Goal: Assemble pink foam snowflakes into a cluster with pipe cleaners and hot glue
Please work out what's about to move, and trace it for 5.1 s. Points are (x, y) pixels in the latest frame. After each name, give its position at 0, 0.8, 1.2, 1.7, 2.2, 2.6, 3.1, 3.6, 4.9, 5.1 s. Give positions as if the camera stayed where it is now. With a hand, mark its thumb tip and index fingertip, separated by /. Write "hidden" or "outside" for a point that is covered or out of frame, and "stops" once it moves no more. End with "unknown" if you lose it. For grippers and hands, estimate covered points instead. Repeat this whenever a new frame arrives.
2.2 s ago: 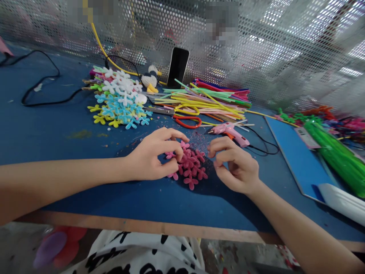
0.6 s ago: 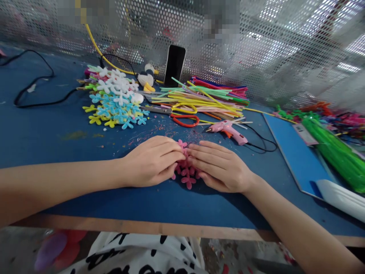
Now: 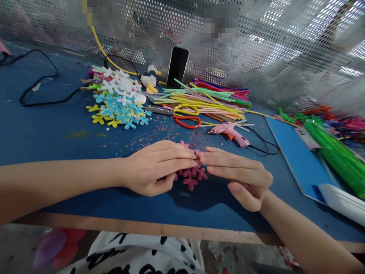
left hand: (173, 173)/(203, 167) (170, 176)/(198, 180) (172, 178)/(205, 172) (173, 176)/(198, 176) (175, 177)/(201, 175) (174, 177)/(206, 176) (175, 179)/(197, 174) (177, 180)/(190, 177) (185, 180)/(194, 143) (185, 183)/(191, 147)
right hand: (229, 185)/(208, 171) (232, 184)/(207, 172) (226, 186)/(201, 174) (218, 181)/(197, 178) (211, 171)/(206, 176) (215, 174)/(218, 176) (204, 176)/(195, 174) (201, 179)/(185, 176) (207, 166)/(194, 162) (203, 175)/(190, 170)

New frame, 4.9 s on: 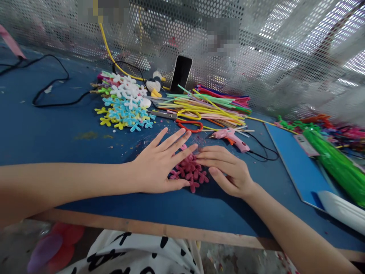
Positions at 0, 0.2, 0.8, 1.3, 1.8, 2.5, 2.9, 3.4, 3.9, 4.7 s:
pink pipe-cleaner snowflake: (189, 168) (190, 169) (190, 168) (190, 169) (192, 169) (193, 179) stops
left hand: (187, 183)/(197, 147) (187, 185)/(194, 150) (188, 182)/(189, 172) (186, 180)/(190, 168) (186, 179)/(192, 168) (191, 161)/(184, 156) (186, 144)/(181, 144) (179, 154)/(181, 149) (177, 146)/(176, 145) (180, 164)/(191, 147)
right hand: (209, 169)/(197, 166) (205, 178)/(193, 173) (204, 176)/(193, 173) (204, 173)/(195, 168) (203, 168)/(198, 165) (203, 155)/(209, 156) (205, 142)/(205, 144) (200, 150)/(204, 150) (202, 156)/(195, 152) (192, 163)/(191, 158)

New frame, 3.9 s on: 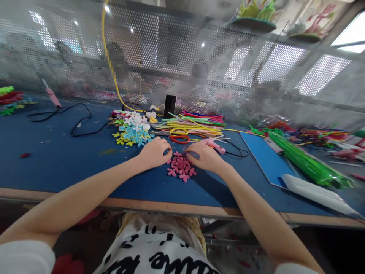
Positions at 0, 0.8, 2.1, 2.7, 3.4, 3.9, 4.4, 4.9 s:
pink pipe-cleaner snowflake: (181, 166) (181, 166) (180, 160) (181, 160) (182, 156) (173, 147) (171, 146) (169, 145)
left hand: (171, 151)/(170, 152) (174, 163)/(180, 152) (177, 161)/(177, 144) (181, 162)/(180, 142) (181, 157)/(176, 140) (173, 145)/(166, 135) unknown
right hand: (188, 156)/(184, 155) (183, 163)/(182, 161) (181, 159)/(181, 150) (189, 145)/(186, 142) (195, 142)/(193, 135) (187, 148)/(188, 148) (186, 151)/(185, 153) (198, 140)/(201, 134)

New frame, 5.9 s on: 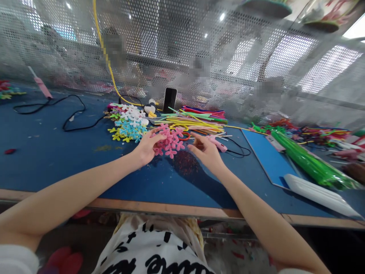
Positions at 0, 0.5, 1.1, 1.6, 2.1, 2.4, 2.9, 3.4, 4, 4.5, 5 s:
pink pipe-cleaner snowflake: (169, 142) (173, 147) (168, 145) (170, 147) (172, 150) (168, 144) (167, 142) (167, 142) (167, 139) (175, 148) (177, 148)
left hand: (168, 137)/(162, 130) (173, 144)/(168, 133) (170, 142)/(164, 132) (171, 144)/(166, 132) (172, 146)/(169, 134) (168, 142)/(164, 131) (165, 138)/(162, 130) (166, 139)/(162, 131) (163, 136)/(161, 128) (175, 146)/(170, 132) (178, 150)/(171, 131)
right hand: (188, 146)/(189, 134) (199, 137)/(198, 135) (204, 135)/(205, 130) (191, 142)/(188, 139) (203, 134)/(201, 136) (204, 133)/(204, 138) (185, 148)/(186, 152) (196, 138)/(191, 141) (202, 146)/(192, 143) (183, 149)/(182, 154) (180, 152)/(180, 153)

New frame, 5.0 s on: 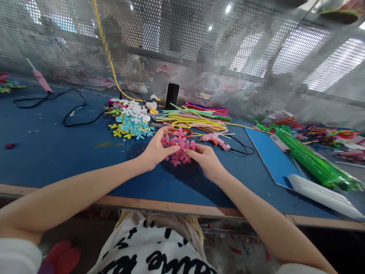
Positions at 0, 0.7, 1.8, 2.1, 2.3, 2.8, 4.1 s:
left hand: (181, 147)/(174, 128) (179, 148)/(175, 131) (180, 151)/(177, 137) (180, 153)/(176, 137) (180, 152)/(175, 137) (183, 151)/(178, 142) (181, 150)/(178, 151)
right hand: (183, 150)/(183, 151) (184, 150)/(186, 154) (187, 148)/(189, 151) (187, 148)/(189, 151) (186, 149)/(189, 152) (188, 148)/(191, 151) (185, 149)/(188, 151)

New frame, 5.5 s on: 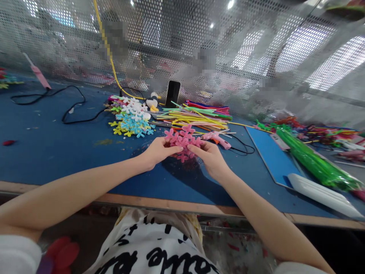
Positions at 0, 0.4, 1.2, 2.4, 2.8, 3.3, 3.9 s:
left hand: (186, 149)/(180, 149) (186, 151)/(179, 152) (186, 146)/(176, 152) (186, 147)/(180, 147) (187, 147)/(181, 146) (187, 147)/(181, 144) (186, 147)/(179, 140)
right hand: (188, 146)/(188, 148) (187, 147)/(187, 147) (189, 145)/(190, 148) (187, 145)/(196, 134) (186, 146)/(193, 135) (184, 148)/(186, 149) (186, 147)/(186, 147)

